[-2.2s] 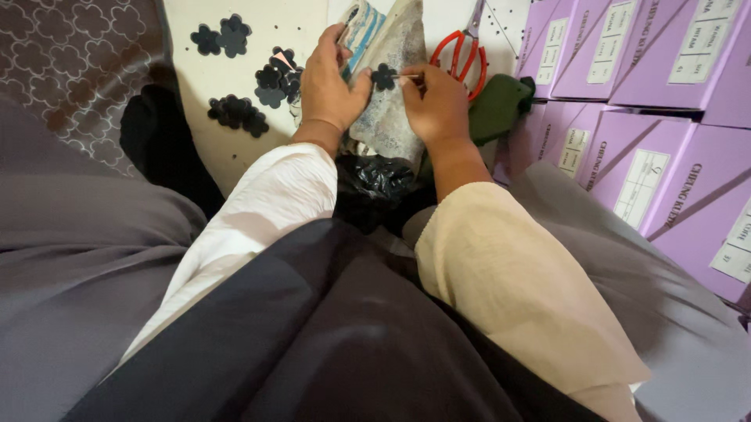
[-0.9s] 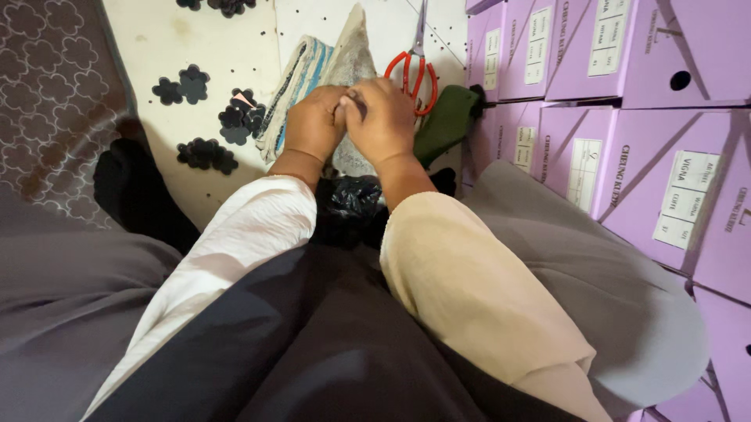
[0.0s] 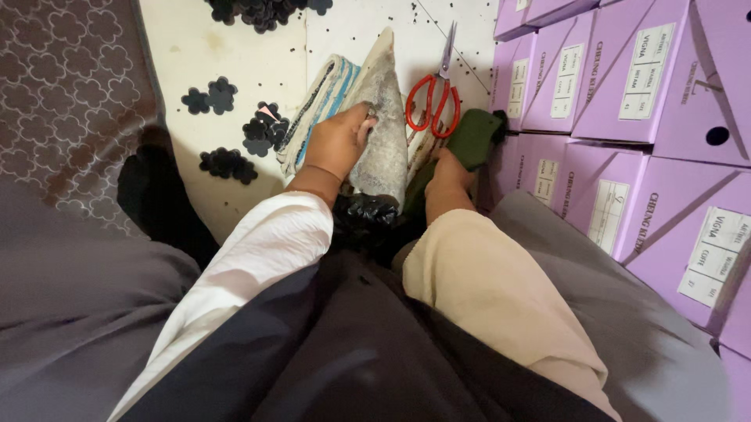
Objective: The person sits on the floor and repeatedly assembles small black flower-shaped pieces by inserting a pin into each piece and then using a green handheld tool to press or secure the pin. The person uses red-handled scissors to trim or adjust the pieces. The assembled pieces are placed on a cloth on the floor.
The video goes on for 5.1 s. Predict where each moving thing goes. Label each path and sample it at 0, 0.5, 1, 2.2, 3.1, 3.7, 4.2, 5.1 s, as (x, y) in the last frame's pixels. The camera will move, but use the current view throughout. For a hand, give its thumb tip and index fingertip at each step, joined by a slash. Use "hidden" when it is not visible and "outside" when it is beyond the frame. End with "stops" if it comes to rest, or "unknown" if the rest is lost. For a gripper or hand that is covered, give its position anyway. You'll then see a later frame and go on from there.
green sandal-shaped tool: (465, 145) (440, 97) (387, 120) (435, 91) (409, 94) (449, 88) (447, 95) (470, 161)
right hand: (443, 141)/(457, 152) (419, 114)/(446, 99) (375, 155)/(424, 104) (380, 143)/(431, 100) (380, 145)/(433, 103) (381, 141)/(421, 106) (383, 143)/(432, 104) (411, 137)/(439, 104)

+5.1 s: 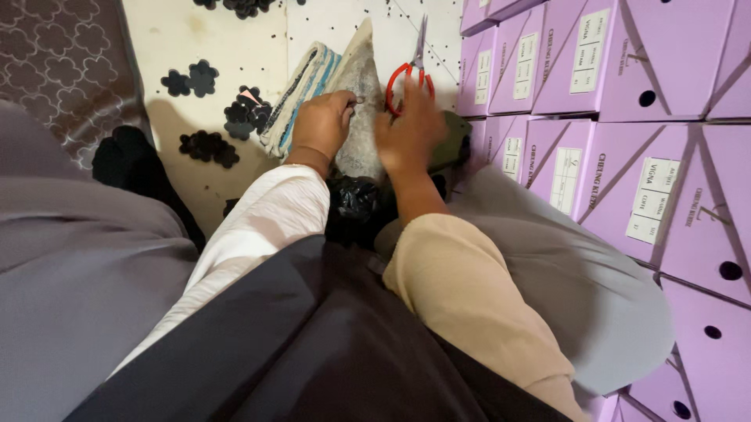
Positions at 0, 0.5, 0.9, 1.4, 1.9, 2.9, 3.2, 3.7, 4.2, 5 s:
black flower-shaped piece: hidden (341, 86) (353, 68) (340, 59) (340, 48) (304, 11) (319, 9) (335, 43) (377, 47) (377, 54)
metal nail pin: (358, 101) (356, 96) (369, 87) (363, 83) (357, 68) (344, 61) (362, 79) (383, 102) (408, 52) (406, 50)
left hand: (351, 108)/(351, 100) (344, 101)/(333, 74) (349, 65)/(343, 59) (345, 64)/(336, 52) (337, 58)/(331, 54) (312, 16)/outside (319, 25)/outside (338, 52)/(335, 44) (362, 46)/(367, 47) (377, 55)/(375, 63)
right hand: (389, 119)/(414, 87) (360, 99)/(360, 90) (369, 95)/(373, 86) (366, 94)/(374, 81) (366, 81)/(365, 81) (356, 66)/(340, 72) (380, 99)/(371, 94) (375, 117)/(367, 116) (384, 60)/(381, 52) (388, 62)/(381, 71)

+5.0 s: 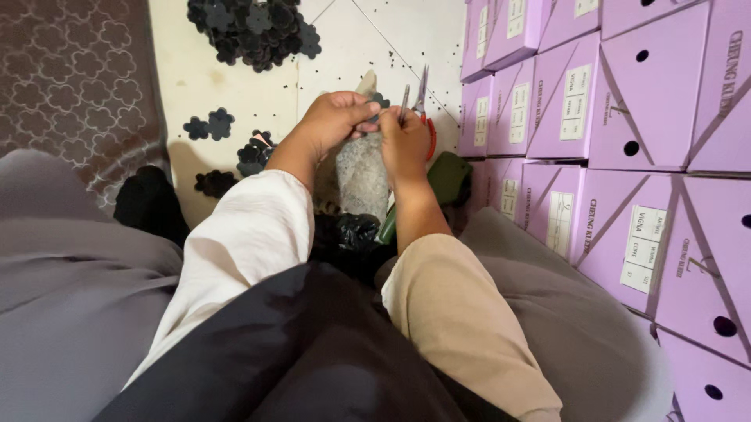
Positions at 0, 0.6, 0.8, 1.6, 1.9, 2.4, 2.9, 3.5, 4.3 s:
black flower-shaped piece: (378, 104) (370, 96) (371, 96) outside outside outside outside outside outside
metal nail pin: (405, 100) (367, 152) (367, 152) (367, 152) hidden hidden hidden hidden hidden
red-handled scissors: (420, 114) (420, 114) (418, 114) (450, 50) outside (660, 47) (656, 29) (656, 30) (619, 70)
left hand: (376, 106)/(376, 112) (366, 98)/(367, 98) (369, 97)/(370, 94) (393, 7)/outside outside outside outside outside outside
right hand: (388, 111)/(382, 118) (383, 148)/(388, 142) (403, 135)/(416, 125) (418, 68)/(414, 69) outside (574, 106)/(745, 43) (595, 85)/(728, 24) (591, 77)/(714, 34) (562, 111)/(587, 76)

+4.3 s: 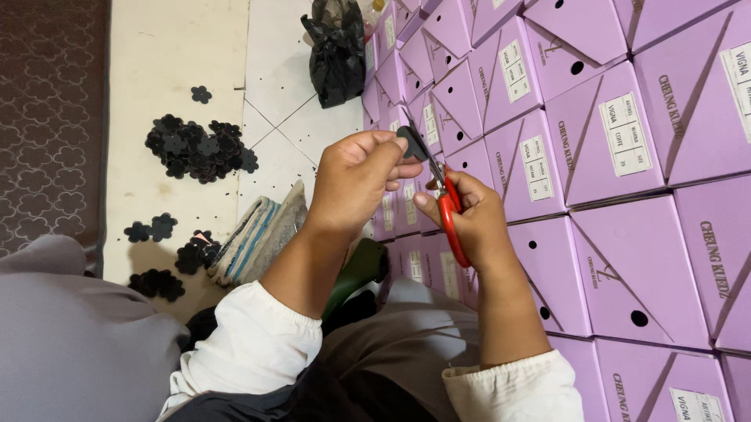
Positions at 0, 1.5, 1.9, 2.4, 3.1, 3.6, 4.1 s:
red-handled scissors: (440, 178) (446, 171) (441, 185) (448, 175) (447, 176) (466, 169) (473, 165)
left hand: (398, 141)/(408, 142) (404, 148)/(408, 138) (406, 147)/(411, 138) (403, 152)/(407, 146) (404, 149)/(409, 143) (401, 147)/(407, 143) (410, 160)/(410, 148)
right hand: (419, 199)/(428, 182) (417, 193)/(441, 181) (416, 202)/(418, 201) (417, 204)/(447, 179) (416, 196)/(434, 184) (442, 184)/(437, 184) (446, 181)/(446, 180)

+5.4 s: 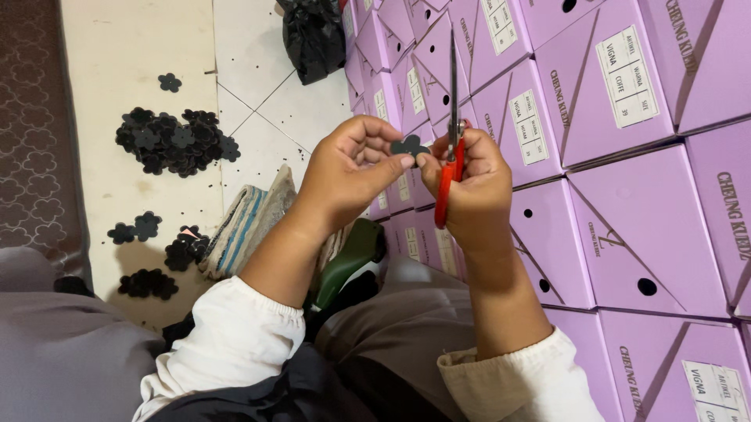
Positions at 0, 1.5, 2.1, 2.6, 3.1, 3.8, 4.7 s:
black flower-shaped piece: (411, 150) (411, 143) (365, 137) (230, 176) hidden hidden hidden
red-handled scissors: (454, 131) (478, 130) (411, 142) (342, 202) (334, 204) (318, 186) (302, 151)
left hand: (404, 155)/(399, 140) (376, 133)/(382, 110) (354, 142)/(353, 135) (227, 172)/(219, 169) (158, 171)/(142, 165) (149, 234)/(126, 232) (159, 237)/(141, 240)
right hand: (421, 157)/(437, 148) (429, 154)/(441, 147) (396, 170)/(408, 165) (349, 222)/(364, 211) (335, 225)/(350, 216) (325, 204)/(328, 201) (304, 242)/(308, 235)

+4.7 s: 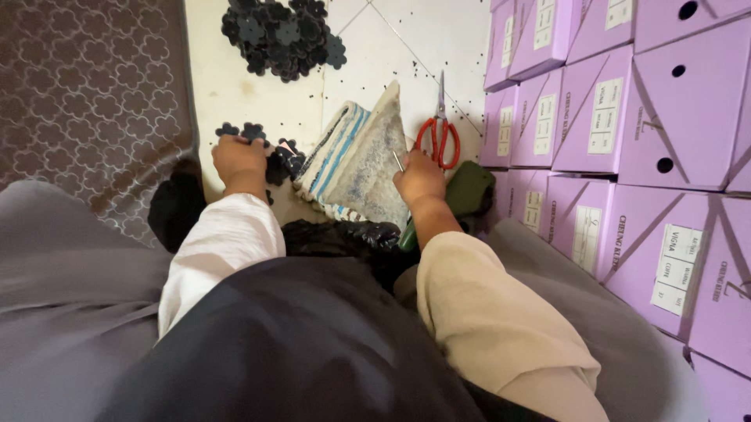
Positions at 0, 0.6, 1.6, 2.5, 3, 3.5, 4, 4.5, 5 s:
metal nail pin: (398, 162) (412, 167) (396, 133) (410, 161) hidden hidden hidden (388, 141) (382, 137)
triangular grey stone slab: (375, 164) (376, 161) (363, 128) (363, 144) stops
folded striped cloth: (332, 152) (332, 152) (330, 113) (329, 105) stops
black flower-shaped piece: (253, 137) (253, 137) (253, 137) (247, 153) (315, 101) (357, 120) (357, 129) stops
left hand: (260, 143)/(244, 143) (258, 144)/(246, 145) (327, 119)/(312, 120) (267, 148)/(250, 154) (315, 111)/(305, 97) (346, 126)/(347, 122) (345, 144)/(335, 129) (354, 132)/(331, 123) (354, 133)/(332, 123)
right hand: (401, 174)/(407, 166) (389, 169)/(398, 163) (377, 143)/(393, 123) (393, 159)/(407, 162) (404, 157)/(412, 139) (397, 154)/(392, 146) (407, 130)/(400, 129) (375, 133)/(372, 125) (377, 134)/(376, 133)

